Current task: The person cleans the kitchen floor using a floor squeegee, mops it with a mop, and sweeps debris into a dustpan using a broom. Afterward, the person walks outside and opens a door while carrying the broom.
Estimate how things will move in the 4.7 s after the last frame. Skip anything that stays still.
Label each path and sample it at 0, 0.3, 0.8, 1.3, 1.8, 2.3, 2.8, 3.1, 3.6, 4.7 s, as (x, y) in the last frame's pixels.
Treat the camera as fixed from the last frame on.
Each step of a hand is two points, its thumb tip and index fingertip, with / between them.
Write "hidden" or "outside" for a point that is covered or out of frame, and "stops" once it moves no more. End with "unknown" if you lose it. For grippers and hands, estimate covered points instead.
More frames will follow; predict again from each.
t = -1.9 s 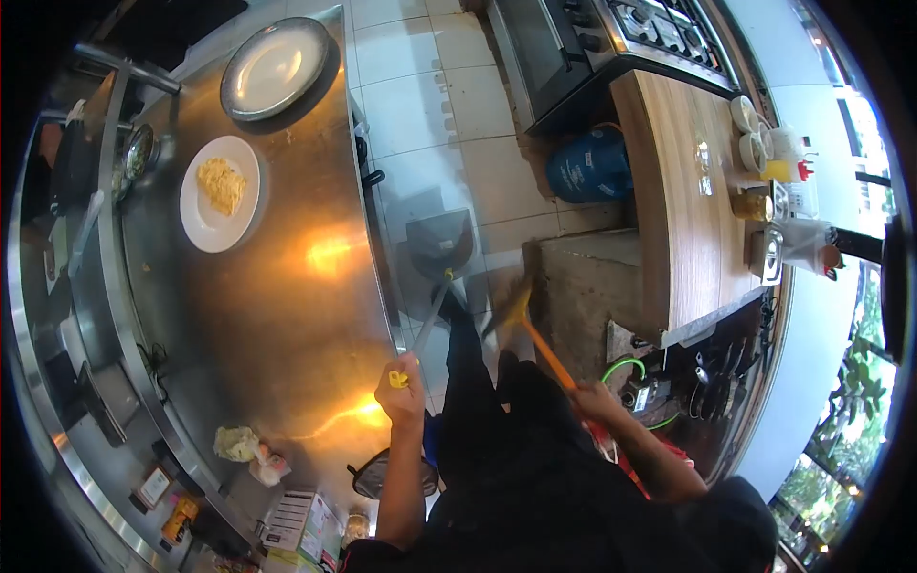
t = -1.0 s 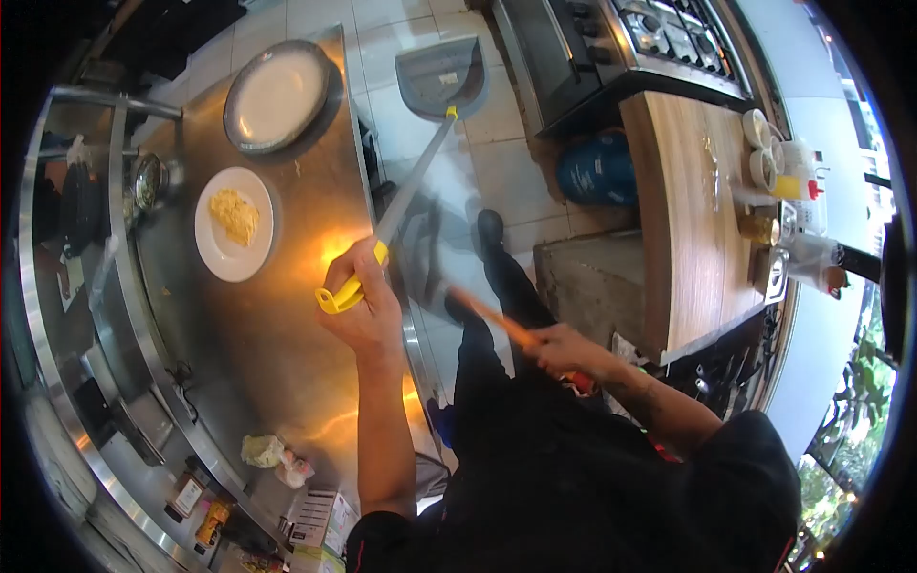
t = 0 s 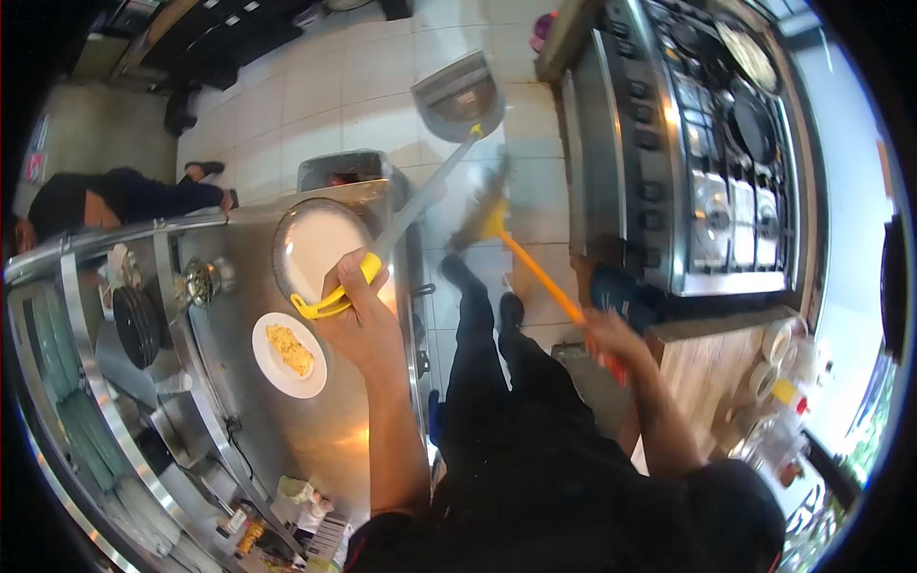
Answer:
gray long-handled dustpan: (461, 100) (378, 34) (276, 52) (263, 45) (307, 13) (313, 9) outside outside outside outside
orange-handled broom: (513, 248) (531, 270) (409, 100) (495, 160) (425, 34) (414, 15) outside outside outside outside
left hand: (344, 259)/(364, 255) (267, 154)/(291, 157) (213, 151)/(233, 150) (191, 155)/(210, 157) (208, 96)/(228, 107) (243, 47)/(255, 61) (266, 11)/(277, 25) outside/(303, 1) outside outside/(322, 4)
right hand: (584, 321)/(583, 333) (544, 290)/(543, 304) (449, 132)/(453, 144) (497, 173)/(501, 179) (469, 64)/(473, 71) (432, 36)/(435, 38) outside outside outside outside

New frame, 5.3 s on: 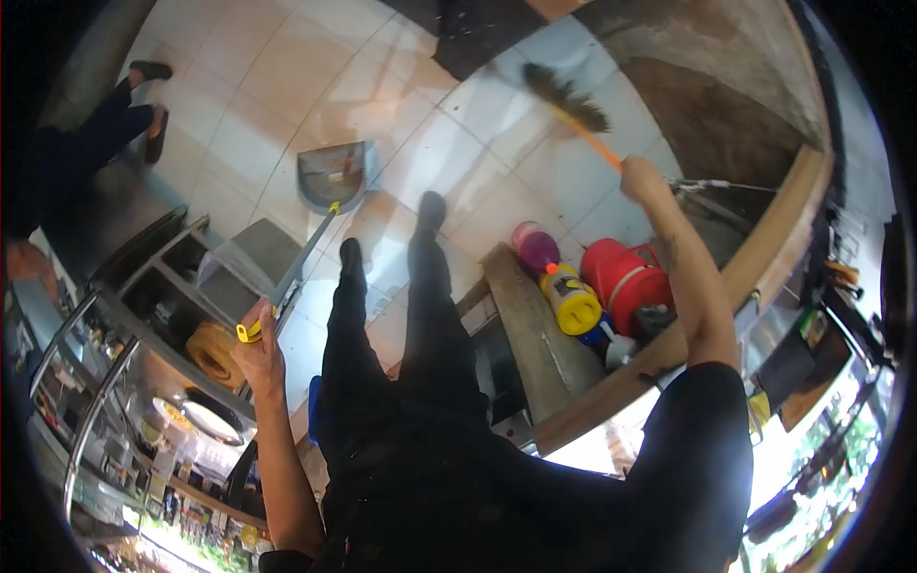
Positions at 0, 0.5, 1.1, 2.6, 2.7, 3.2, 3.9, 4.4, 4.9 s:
gray long-handled dustpan: (332, 179) (336, 188) (287, 206) (105, 150) (111, 136) (121, 97) (96, 95) (94, 87) (113, 72)
orange-handled broom: (590, 139) (612, 208) (409, 211) hidden hidden (143, 18) hidden hidden hidden
left hand: (266, 309)/(266, 305) (260, 311)/(264, 308) (219, 310)/(226, 306) (101, 239)/(111, 240) (99, 224)/(109, 225) (88, 170)/(98, 172) (65, 168)/(76, 170) (62, 158)/(71, 164) (68, 156)/(78, 159)
right hand: (634, 178)/(633, 176) (603, 252)/(605, 254) (431, 282)/(439, 274) (100, 51)/(112, 38) unknown

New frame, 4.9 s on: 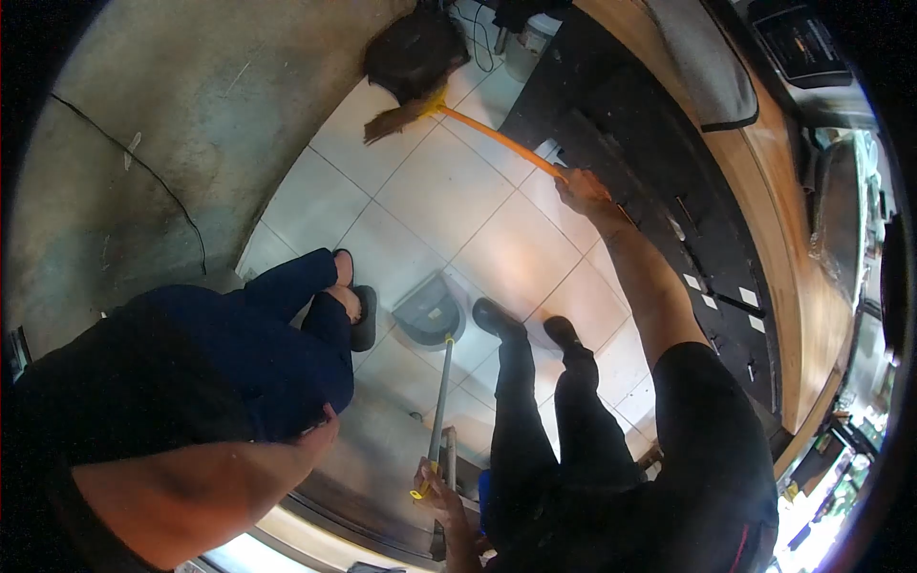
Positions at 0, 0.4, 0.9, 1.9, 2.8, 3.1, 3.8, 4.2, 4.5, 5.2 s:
gray long-handled dustpan: (430, 312) (417, 316) (411, 325) (397, 427) (493, 520) (499, 493) (500, 483) (486, 458) (507, 435) (521, 528)
orange-handled broom: (477, 126) (481, 162) (480, 237) (501, 318) (515, 444) (495, 488) (542, 392) (494, 229) (590, 310) (618, 343)
left hand: (422, 471)/(424, 462) (409, 465)/(413, 458) (408, 461)/(414, 458) (461, 523)/(464, 514) (554, 556)/(555, 549) (576, 525)/(561, 528) (549, 552)/(549, 545) (526, 547)/(530, 539) (530, 544)/(530, 537) (520, 565)/(524, 556)
right hand: (559, 181)/(562, 170) (583, 250)/(581, 227) (541, 318)/(540, 314) (586, 358)/(583, 342) (583, 445)/(581, 434) (577, 482)/(569, 469) (644, 404)/(646, 393) (555, 277)/(554, 270) (643, 367)/(644, 357) (634, 367)/(637, 362)

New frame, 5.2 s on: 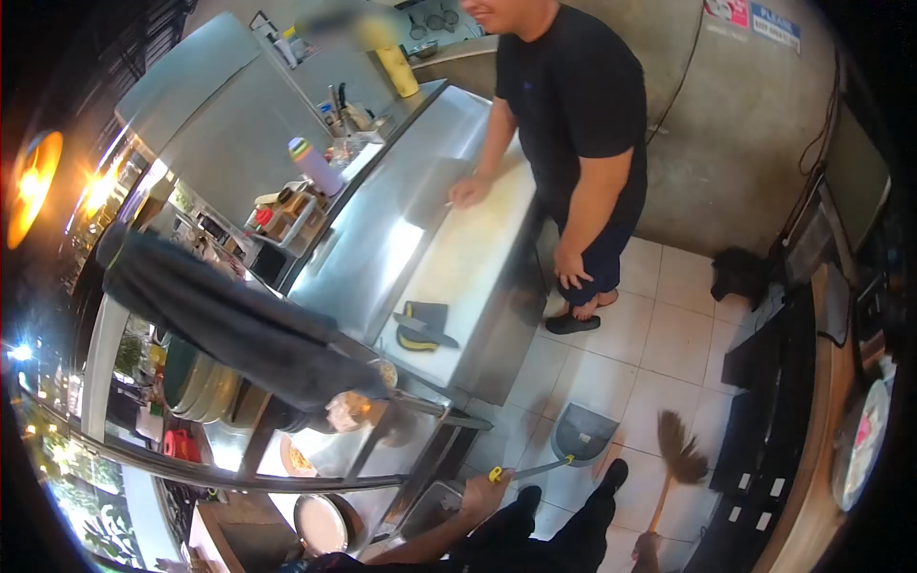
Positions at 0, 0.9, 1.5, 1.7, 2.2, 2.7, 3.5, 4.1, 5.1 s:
gray long-handled dustpan: (582, 435) (503, 441) (523, 444) (534, 452) (542, 487) (548, 477) (560, 457) (541, 532) outside
orange-handled broom: (666, 490) (607, 468) (622, 416) (603, 429) (604, 549) (662, 526) (628, 457) (567, 560) outside
left hand: (512, 471)/(500, 485) (465, 486)/(462, 493) (465, 502)/(465, 503) (462, 509)/(469, 509) (458, 533)/(466, 533) (502, 512)/(505, 512) (477, 509)/(484, 506) (435, 562)/(451, 556) outside
right hand: (653, 519)/(656, 519) (599, 526)/(601, 526) (618, 484)/(627, 477) (600, 482)/(607, 479) outside (616, 567)/(617, 567) (609, 530)/(612, 527) outside outside

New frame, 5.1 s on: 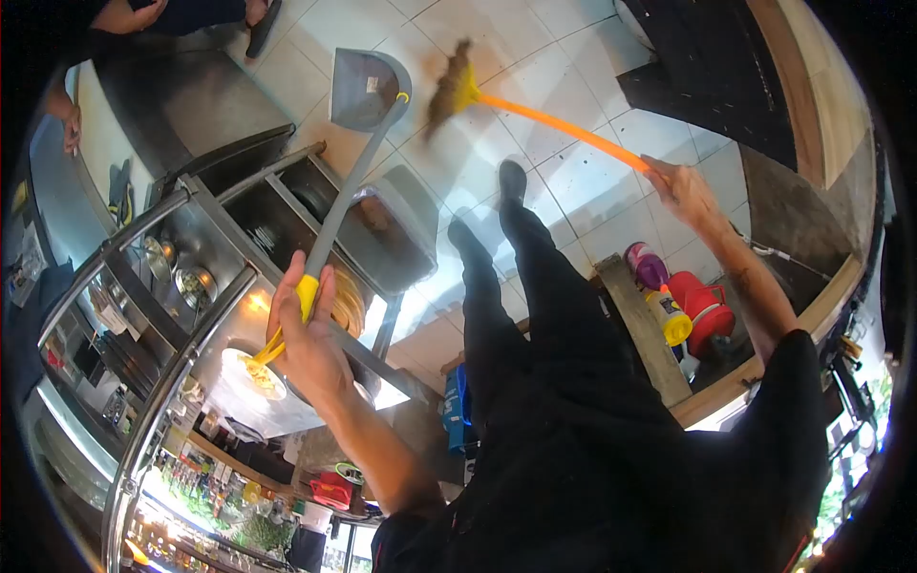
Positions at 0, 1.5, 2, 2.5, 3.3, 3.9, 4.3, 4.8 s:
gray long-handled dustpan: (370, 90) (391, 150) (388, 210) (463, 241) (579, 300) (544, 351) (583, 312) (540, 278)
orange-handled broom: (524, 113) (520, 106) (526, 186) (559, 202) (556, 230) (652, 250) (601, 134) (618, 244)
left hand: (280, 294)/(297, 263) (339, 287)/(353, 274) (304, 336)/(316, 314) (376, 405)/(385, 380) (495, 461)/(496, 437) (493, 448)/(498, 428) (520, 428)/(528, 409) (484, 373)/(489, 358)
right hand: (648, 166)/(644, 154) (549, 178)/(554, 168) (578, 287)/(581, 267) (611, 258)/(610, 245) (623, 242)/(621, 236) (746, 287)/(745, 273) (624, 200)/(624, 193) (639, 336)/(640, 324)

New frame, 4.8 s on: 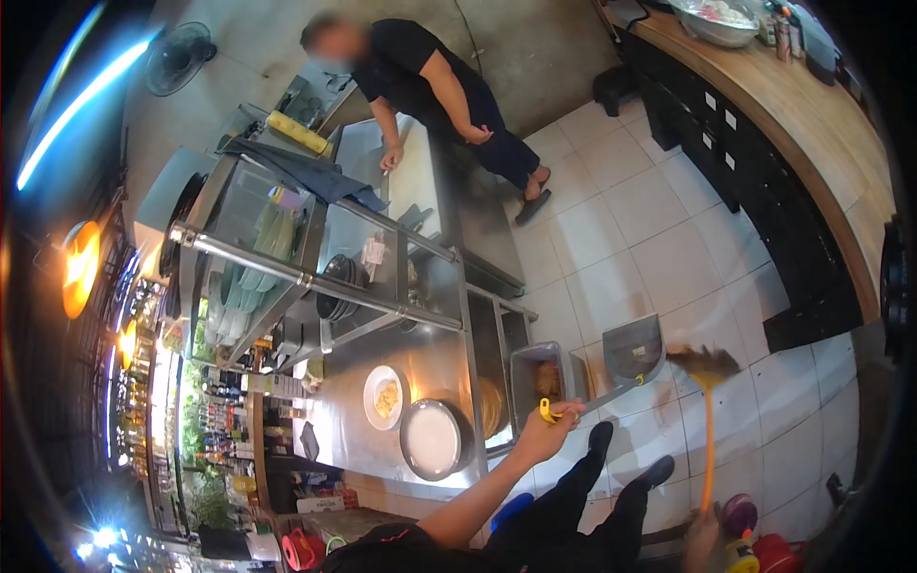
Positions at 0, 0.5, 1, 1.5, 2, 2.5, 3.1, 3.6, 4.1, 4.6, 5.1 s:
gray long-handled dustpan: (633, 352) (608, 329) (576, 328) (587, 337) (598, 365) (638, 419) (631, 445) (628, 441) (625, 438) (614, 459) (603, 470)
orange-handled broom: (709, 418) (728, 422) (681, 425) (725, 417) (714, 448) (764, 456) (702, 459) (695, 407) (705, 445) (677, 459) (627, 496)
left hand: (574, 409)/(582, 410) (564, 378)/(571, 381) (552, 376)/(559, 377) (564, 379)/(572, 380) (577, 409)/(585, 410) (566, 468)/(570, 466) (564, 487)/(568, 487) (592, 461)/(583, 463) (596, 452)/(592, 446) (624, 437)/(617, 431) (609, 452)/(604, 444)
right hand: (703, 512)/(709, 504) (690, 462)/(690, 464) (655, 476)/(662, 474) (688, 488)/(689, 485) (707, 497)/(701, 499) (743, 491)/(729, 498) (673, 523)/(674, 521) (677, 463)/(682, 460) (687, 529)/(696, 520) (636, 500)/(641, 502) (593, 560)/(608, 555)

